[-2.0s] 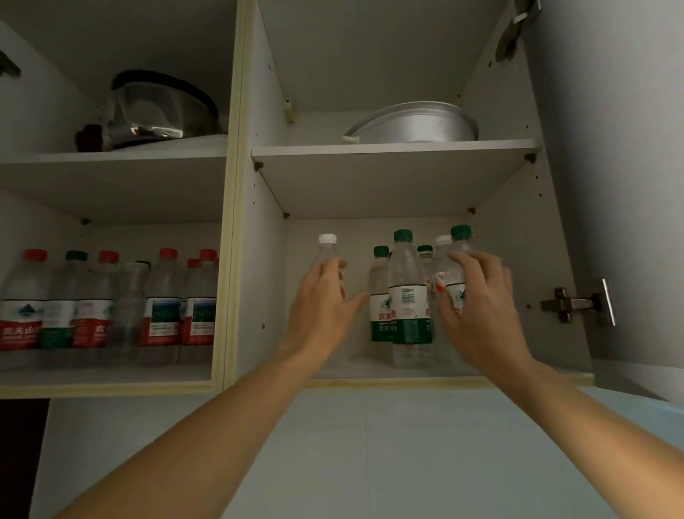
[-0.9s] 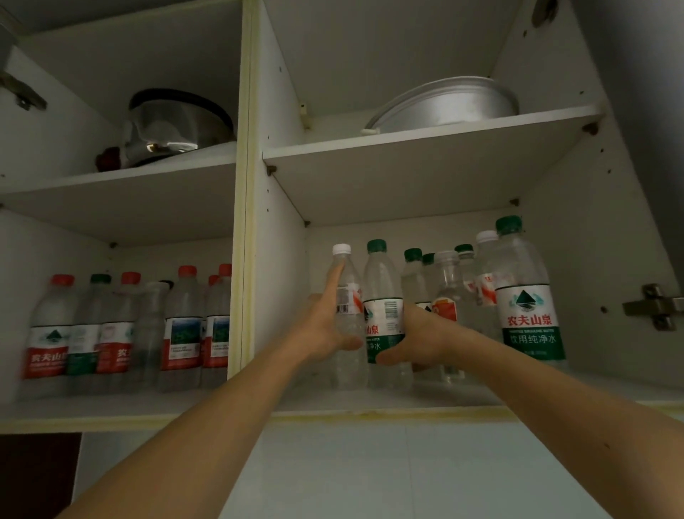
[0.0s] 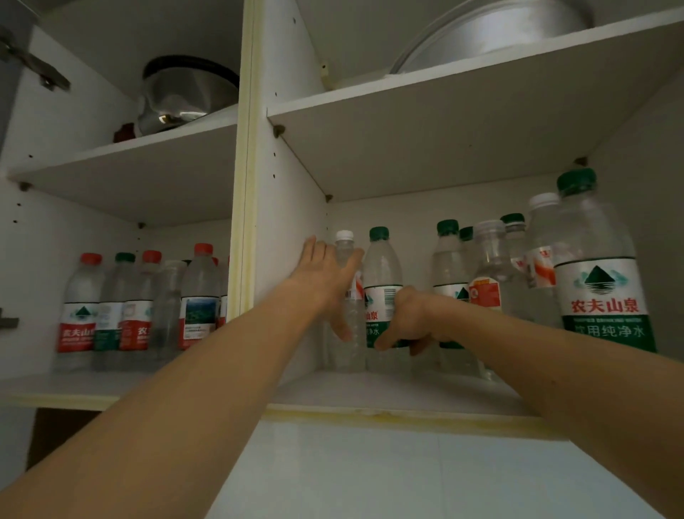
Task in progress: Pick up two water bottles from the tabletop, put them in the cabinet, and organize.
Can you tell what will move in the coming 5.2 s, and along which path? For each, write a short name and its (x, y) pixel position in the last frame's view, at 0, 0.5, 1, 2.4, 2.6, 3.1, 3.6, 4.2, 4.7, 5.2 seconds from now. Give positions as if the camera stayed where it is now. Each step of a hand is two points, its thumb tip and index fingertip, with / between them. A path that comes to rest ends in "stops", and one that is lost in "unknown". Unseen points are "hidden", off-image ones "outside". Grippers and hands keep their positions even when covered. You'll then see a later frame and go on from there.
green-capped bottle with green label: (384, 300) (379, 302) (375, 303) (370, 294) stops
green-capped bottle with green label: (452, 297) (452, 297) (452, 297) (449, 295) (450, 297) (449, 297) (451, 299) (419, 300) (423, 301) (413, 303)
green-capped bottle with green label: (469, 268) (469, 268) (469, 268) (469, 268) (469, 268) (469, 268) (469, 268) (455, 298) (474, 297) (472, 298)
clear bottle with orange label: (495, 300) (495, 300) (495, 300) (503, 294) (510, 295) (568, 297) (576, 291) stops
left hand: (351, 337)/(359, 245) (351, 335)/(354, 249) (351, 332)/(352, 254) (465, 283)/(450, 267) (463, 286)/(450, 268) (462, 287)/(448, 268) (465, 285)/(451, 269) (444, 299)/(410, 231) (433, 317)/(429, 242) (426, 319)/(423, 257)
right hand: (374, 347)/(392, 311) (372, 346)/(384, 321) (365, 342)/(386, 310) (481, 362)/(469, 320) (489, 362)/(477, 318) (556, 363)/(537, 320) (542, 328)/(526, 295) (455, 296)/(476, 272) (454, 297)/(478, 274) (460, 303)/(478, 280)

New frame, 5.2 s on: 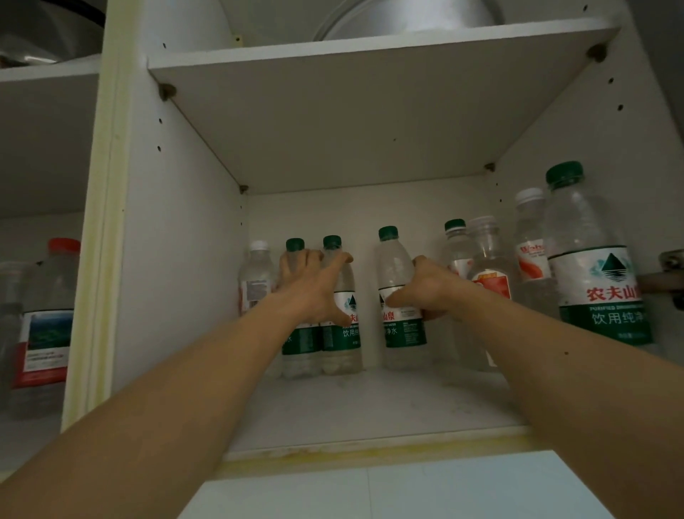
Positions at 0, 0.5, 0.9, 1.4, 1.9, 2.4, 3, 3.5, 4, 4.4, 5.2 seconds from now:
green-capped bottle with green label: (399, 299) (370, 302) (365, 302) (369, 303) (375, 306) stops
clear bottle with orange label: (493, 291) (493, 291) (493, 291) (493, 291) (493, 297) (465, 295) (413, 306) stops
green-capped bottle with red and white label: (463, 280) (463, 280) (463, 280) (463, 280) (463, 280) (463, 280) (463, 280) (468, 296) (465, 294) (463, 294) (449, 295)
left hand: (352, 323)/(348, 257) (347, 335)/(347, 252) (346, 334)/(343, 252) (356, 305)/(348, 249) (395, 262)/(383, 224) (401, 280)/(388, 231) (408, 320)/(399, 264) (421, 328)/(417, 251) (430, 331)/(424, 252) (435, 327)/(424, 253) (428, 329)/(410, 249)
right hand: (385, 304)/(403, 280) (375, 325)/(388, 306) (368, 320)/(383, 305) (370, 307)/(391, 291) (446, 246)/(445, 209) (432, 224)/(439, 212) (396, 230)/(404, 218) (441, 260)/(460, 211) (433, 256)/(452, 216) (440, 265)/(454, 237) (428, 272)/(448, 252)

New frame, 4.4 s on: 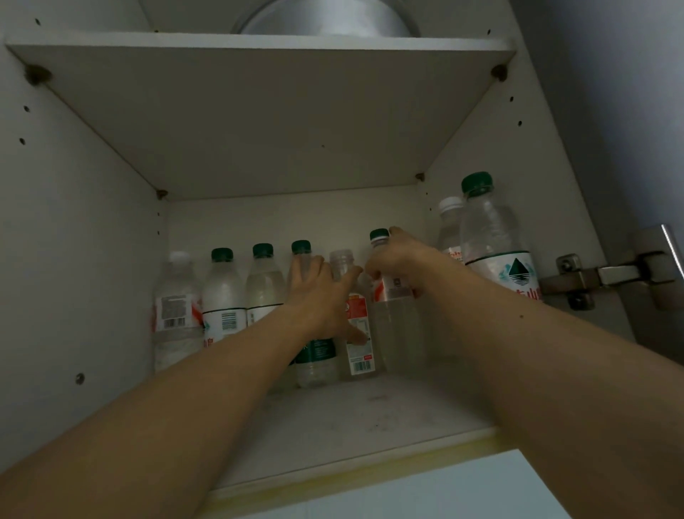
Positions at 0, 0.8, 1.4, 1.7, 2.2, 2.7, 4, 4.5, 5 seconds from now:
green-capped bottle with red and white label: (393, 302) (374, 305) (353, 308) stops
white-capped bottle with red and white label: (453, 254) (453, 254) (453, 254) (453, 254) (453, 254) (453, 254) (439, 291) (414, 300) (410, 301)
green-capped bottle with green label: (497, 264) (497, 264) (497, 264) (501, 272) (489, 275) (345, 295) (253, 313) (255, 313) (259, 315)
left hand: (369, 337)/(359, 262) (363, 339)/(344, 257) (349, 316)/(343, 262) (388, 280)/(375, 230) (410, 269)/(390, 222) (377, 276)/(329, 198) (306, 351)/(256, 260) (305, 354)/(248, 257) (306, 357)/(250, 258)
right hand: (373, 274)/(387, 245) (363, 280)/(382, 260) (382, 206)/(380, 184) (451, 201)/(460, 174) (451, 178)/(450, 159) (339, 170)/(344, 151) (429, 303)/(442, 282) (407, 307)/(418, 295) (426, 344)/(420, 325)

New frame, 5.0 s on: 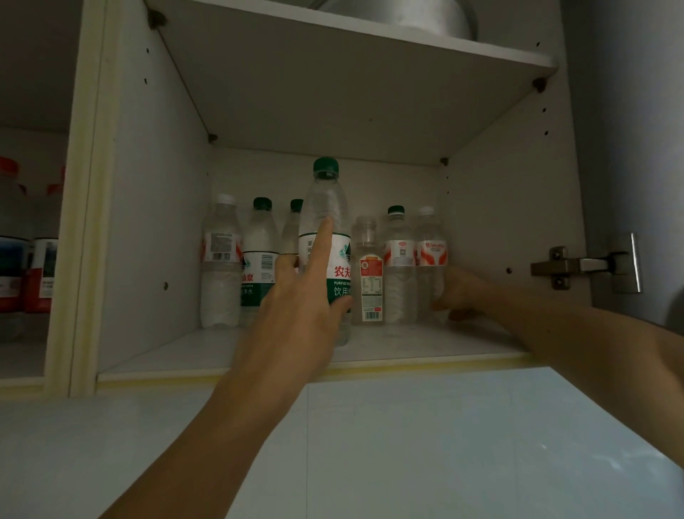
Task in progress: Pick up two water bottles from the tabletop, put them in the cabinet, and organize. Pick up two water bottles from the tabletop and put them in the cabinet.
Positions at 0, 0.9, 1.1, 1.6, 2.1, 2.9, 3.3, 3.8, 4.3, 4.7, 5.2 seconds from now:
green-capped bottle with green label: (325, 255) (333, 254) (365, 200) stops
left hand: (351, 293)/(322, 210) (344, 274)/(318, 223) (298, 279)/(290, 266) outside outside outside outside outside outside outside outside
right hand: (427, 304)/(424, 290) (386, 264)/(406, 275) (355, 277)/(366, 287) outside outside outside outside outside outside outside outside

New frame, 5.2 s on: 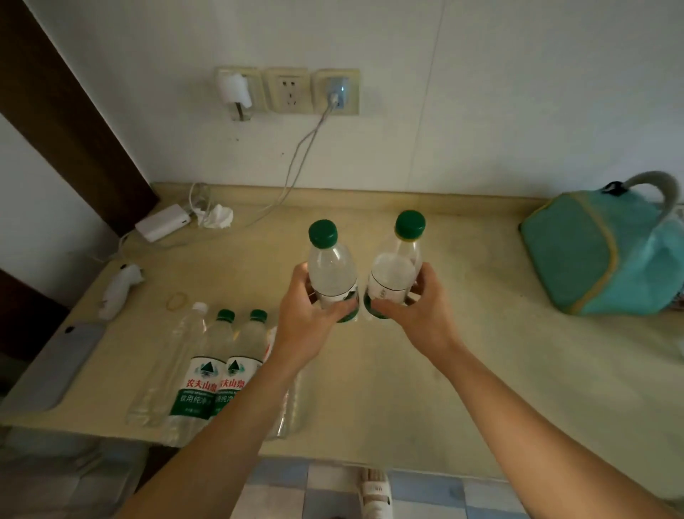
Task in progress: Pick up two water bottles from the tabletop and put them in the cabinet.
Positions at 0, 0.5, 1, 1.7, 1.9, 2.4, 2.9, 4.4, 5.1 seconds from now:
green-capped bottle with green label: (332, 275) outside hidden hidden hidden hidden hidden hidden hidden
green-capped bottle with yellow neck ring: (394, 270) outside hidden hidden hidden hidden hidden hidden hidden
green-capped bottle with green label: (242, 369) hidden hidden hidden hidden hidden hidden (233, 374) (328, 348)
white-capped bottle with red and white label: (282, 380) (282, 380) hidden hidden hidden hidden hidden (276, 367) (376, 354)
left hand: (359, 299)/(328, 268) (497, 69)/outside unknown
right hand: (372, 304)/(397, 268) (560, 101)/outside unknown

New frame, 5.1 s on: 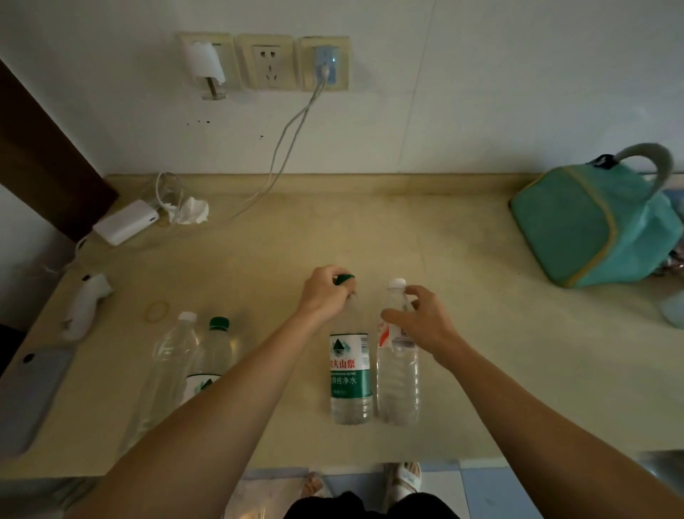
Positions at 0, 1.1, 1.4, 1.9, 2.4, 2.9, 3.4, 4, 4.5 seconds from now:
green-capped bottle with green label: (349, 353) (366, 272) (362, 270) (357, 271) (364, 240) outside hidden hidden hidden
white-capped bottle with red and white label: (398, 353) (419, 286) (416, 285) (411, 286) (443, 255) outside hidden hidden hidden
left hand: (352, 279)/(353, 275) (378, 250)/(370, 215) (380, 288)/(347, 238) (378, 295)/(349, 264) (388, 268)/(357, 236) outside unknown
right hand: (383, 313)/(401, 288) (402, 294)/(435, 252) (399, 313)/(433, 261) (391, 316)/(413, 279) (416, 285)/(441, 248) outside unknown

